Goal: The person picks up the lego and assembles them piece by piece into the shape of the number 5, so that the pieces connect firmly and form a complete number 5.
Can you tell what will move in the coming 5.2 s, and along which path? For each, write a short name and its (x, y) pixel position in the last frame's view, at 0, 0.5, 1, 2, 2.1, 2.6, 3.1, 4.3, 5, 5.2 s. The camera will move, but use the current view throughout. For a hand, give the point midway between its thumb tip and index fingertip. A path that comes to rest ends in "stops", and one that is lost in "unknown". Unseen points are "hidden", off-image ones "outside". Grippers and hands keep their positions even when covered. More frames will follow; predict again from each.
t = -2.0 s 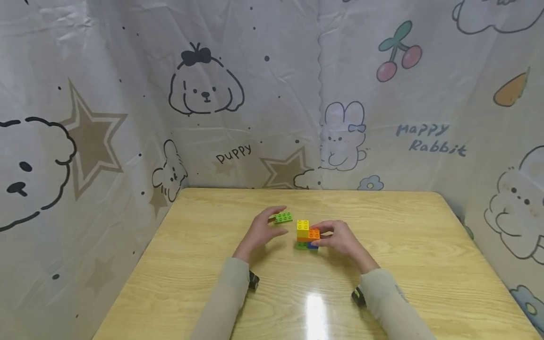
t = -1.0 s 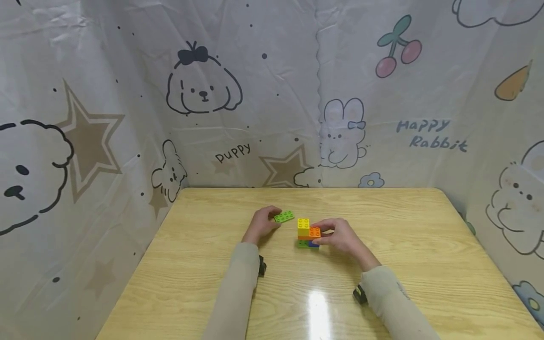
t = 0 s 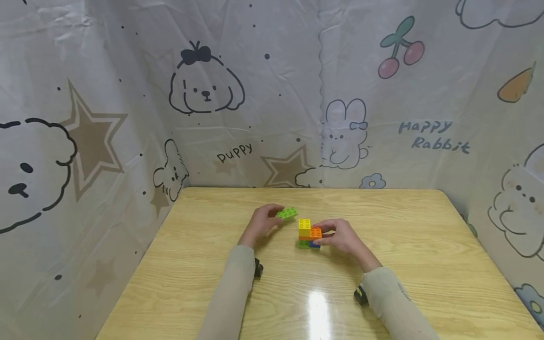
light green flat lego plate: (286, 213) (298, 208) (307, 217) (311, 221) stops
left hand: (283, 212) (292, 208) (300, 216) (304, 220) stops

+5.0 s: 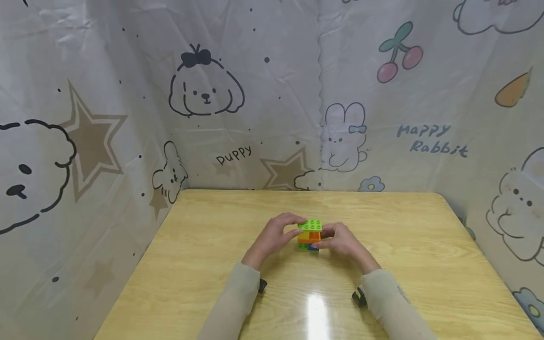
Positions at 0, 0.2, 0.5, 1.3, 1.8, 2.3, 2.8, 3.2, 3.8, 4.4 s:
light green flat lego plate: (310, 226) (310, 225) (310, 226) (311, 226) (310, 225) (310, 226) (310, 223) (310, 220) (309, 217) (309, 212)

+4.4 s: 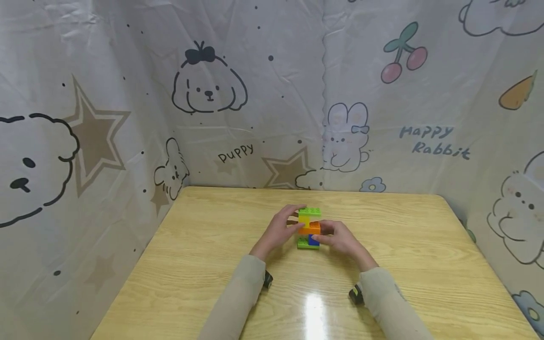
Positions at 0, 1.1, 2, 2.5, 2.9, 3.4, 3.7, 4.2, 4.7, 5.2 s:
left hand: (305, 213) (302, 214) (301, 218) (302, 221) (302, 222) (302, 222) (302, 222) (302, 222) (301, 222) (280, 224)
right hand: (311, 229) (311, 224) (311, 234) (311, 236) (311, 237) (312, 237) (311, 237) (311, 237) (311, 237) (325, 238)

